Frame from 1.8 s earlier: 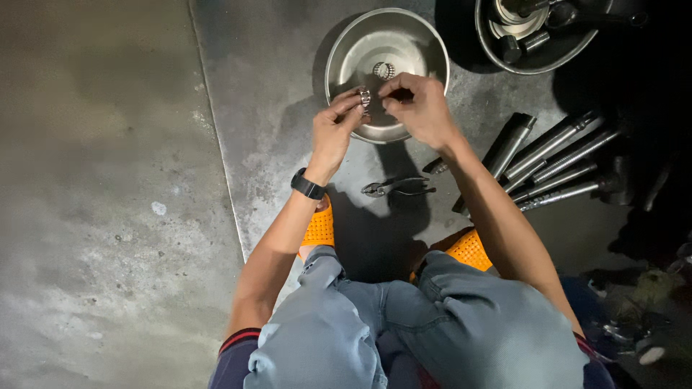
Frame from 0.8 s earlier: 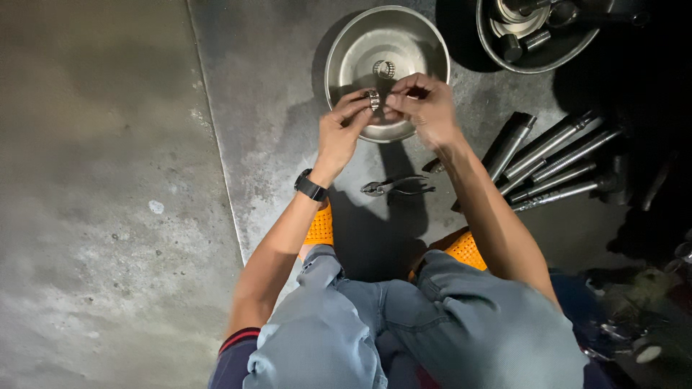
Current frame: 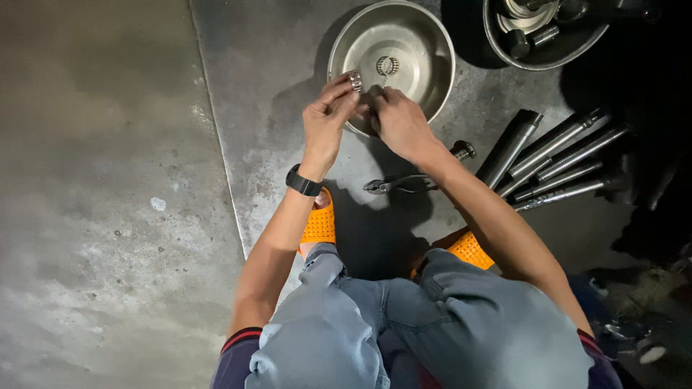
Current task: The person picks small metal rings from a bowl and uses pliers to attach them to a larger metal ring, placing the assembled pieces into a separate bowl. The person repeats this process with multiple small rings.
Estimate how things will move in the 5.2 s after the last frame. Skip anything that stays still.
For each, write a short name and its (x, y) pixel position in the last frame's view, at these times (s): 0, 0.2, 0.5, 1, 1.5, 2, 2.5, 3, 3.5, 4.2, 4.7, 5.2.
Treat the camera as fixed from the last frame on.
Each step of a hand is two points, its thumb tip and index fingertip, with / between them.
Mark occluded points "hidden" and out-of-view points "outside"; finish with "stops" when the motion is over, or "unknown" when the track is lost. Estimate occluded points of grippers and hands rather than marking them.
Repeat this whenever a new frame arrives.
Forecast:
small steel bearing cage ring: (355, 81) (358, 87) (365, 88) (376, 95) (356, 84) (368, 97) (380, 101) (368, 92) (380, 95) (386, 98) (382, 98) (379, 101)
metal slip-joint pliers: (395, 185) (395, 185) (395, 185) (395, 185) (395, 185) (395, 185) (395, 185) (392, 183) (416, 173) (414, 118) (410, 120) (408, 121)
left hand: (356, 95)/(356, 86) (359, 97)/(357, 90) (369, 102)/(367, 92) (375, 109)/(380, 99) (360, 99)/(363, 88) (373, 108)/(373, 100) (382, 112)/(384, 108) (368, 96)/(372, 103) (376, 95)/(384, 104) (384, 103)/(389, 106) (377, 101)/(380, 110) (379, 97)/(380, 112)
right hand: (371, 112)/(376, 105) (381, 110)/(381, 108) (383, 107)/(388, 97) (377, 100)/(383, 91) (389, 111)/(388, 111) (385, 101)/(384, 91) (401, 83)/(394, 92) (390, 191)/(389, 178) (408, 190)/(414, 188) (415, 125)/(427, 140) (409, 129)/(417, 133) (410, 128)/(417, 132)

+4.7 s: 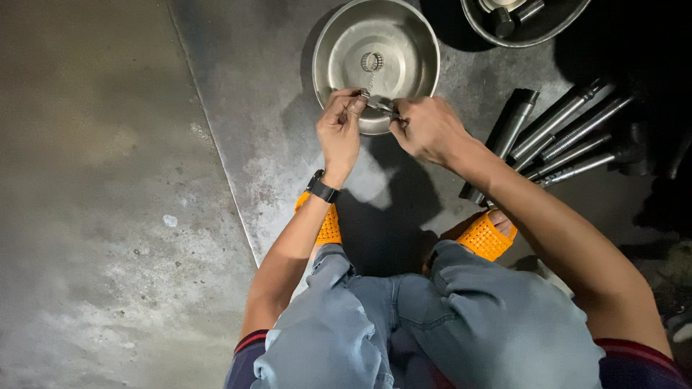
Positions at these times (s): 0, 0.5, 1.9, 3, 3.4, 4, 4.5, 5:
small steel bearing cage ring: (364, 95) (362, 98) (334, 87) (350, 105) (332, 97) (338, 96) (364, 99) (391, 102)
small steel bearing cage ring: (372, 62) (372, 62) (372, 62) (372, 62) (372, 62) (372, 62) (377, 60) (374, 78)
metal slip-joint pliers: (396, 113) (393, 115) (390, 182) (390, 182) (390, 182) (395, 184) (440, 64) (432, 73)
left hand: (360, 99)/(365, 107) (361, 94)/(364, 108) (335, 95)/(340, 89) (355, 119)/(354, 111) (326, 97)/(328, 87) (333, 95)/(339, 96) (361, 88)/(383, 61) (379, 91)/(368, 77)
right hand: (396, 123)/(406, 126) (398, 121)/(406, 124) (358, 105)/(362, 96) (385, 102)/(381, 95) (390, 150)/(386, 136) (394, 202)/(397, 190) (409, 74)/(410, 75) (403, 86)/(398, 80)

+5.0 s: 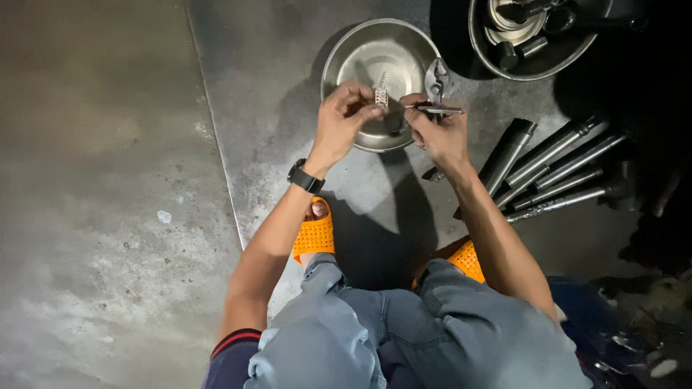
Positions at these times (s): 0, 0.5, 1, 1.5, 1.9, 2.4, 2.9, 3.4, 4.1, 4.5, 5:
small steel bearing cage ring: (395, 125) (395, 125) (395, 125) (395, 125) (390, 108) (377, 112) (382, 115) stops
small steel bearing cage ring: (381, 98) (384, 114) (379, 113) (376, 69) stops
metal slip-joint pliers: (437, 99) (422, 108) (446, 102) (459, 134) (439, 133) (408, 129) (406, 133) (408, 136) (412, 136) stops
left hand: (384, 111)/(374, 97) (386, 124)/(379, 122) (373, 118)/(381, 110) (391, 103)/(381, 99) (386, 119)/(387, 112) (381, 126)/(375, 96) (381, 127)/(382, 100) (382, 120)/(388, 109) (383, 123)/(392, 107) (382, 119)/(386, 111) (387, 121)/(395, 108)
right hand: (408, 109)/(403, 103) (396, 119)/(395, 118) (416, 110)/(414, 122) (439, 139)/(430, 142) (420, 136)/(425, 157) (403, 143)/(409, 143) (406, 143)/(411, 143) (408, 152)/(410, 140) (409, 151)/(419, 152) (413, 153)/(412, 142) (412, 149)/(420, 150)

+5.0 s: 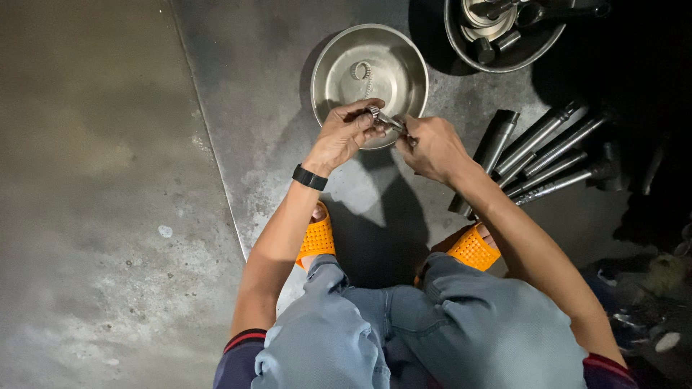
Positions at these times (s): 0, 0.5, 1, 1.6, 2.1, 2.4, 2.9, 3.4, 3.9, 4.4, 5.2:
left hand: (374, 116)/(381, 104) (373, 114)/(378, 103) (375, 112)/(379, 104) (378, 113)/(378, 106) (374, 115)/(378, 105) (375, 116)/(377, 109) (373, 115)/(375, 108) (376, 115)/(378, 106) (377, 115)/(379, 104) (376, 116)/(380, 105) (365, 112)/(367, 101)
right hand: (400, 142)/(408, 143) (401, 140)/(400, 130) (406, 137)/(409, 141) (405, 137)/(407, 126) (400, 136)/(404, 133) (405, 140)/(407, 130) (400, 141)/(407, 131) (404, 139)/(404, 125) (398, 139)/(398, 130) (401, 141)/(405, 140) (413, 153)/(416, 129)

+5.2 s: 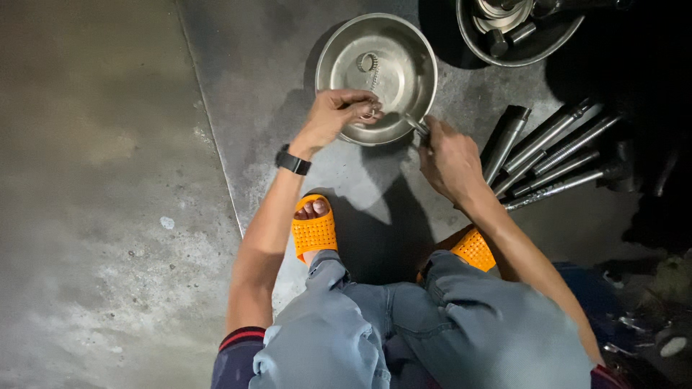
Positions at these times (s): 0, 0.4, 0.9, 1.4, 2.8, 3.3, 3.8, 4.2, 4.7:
small steel bearing cage ring: (371, 110) (361, 120) (365, 112) (366, 101) hidden hidden hidden hidden hidden
metal slip-joint pliers: (419, 129) (407, 195) (402, 189) (414, 197) (407, 204) stops
metal bowl full of bearing cages: hidden hidden hidden hidden outside outside outside (573, 107) (519, 121)
left hand: (372, 108)/(375, 97) (364, 118)/(361, 124) (367, 98)/(370, 109) (376, 104)/(370, 101) (373, 117)/(371, 96) unknown
right hand: (421, 151)/(425, 126) (413, 201)/(414, 191) (407, 207)/(408, 193) (408, 199)/(408, 192) outside outside outside (674, 134)/(672, 134) (606, 147)/(615, 158)

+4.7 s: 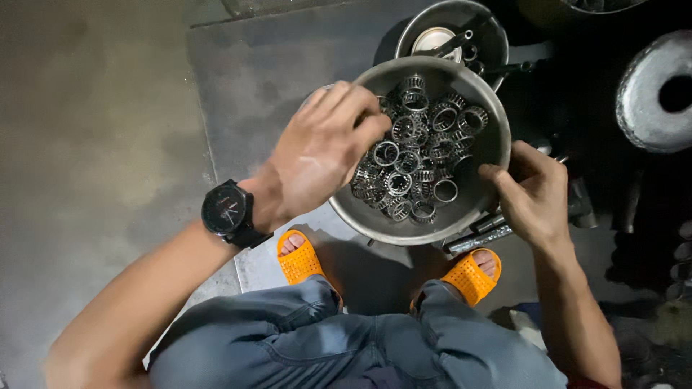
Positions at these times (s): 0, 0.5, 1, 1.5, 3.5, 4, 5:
small steel bearing cage ring: hidden (387, 135) (385, 146) (388, 144) (310, 168) (286, 164) (310, 163)
left hand: (350, 129)/(378, 125) (379, 149)/(380, 139) (373, 155)/(379, 136) (379, 152)/(386, 138) (315, 181)/(293, 137) (291, 174)/(285, 169) (312, 173)/(310, 165)
right hand: (485, 169)/(494, 178) (482, 167)/(489, 175) (482, 168)/(489, 176) (495, 161)/(500, 168) (554, 113)/(569, 90) (316, 164)/(321, 161) (313, 165)/(318, 157)

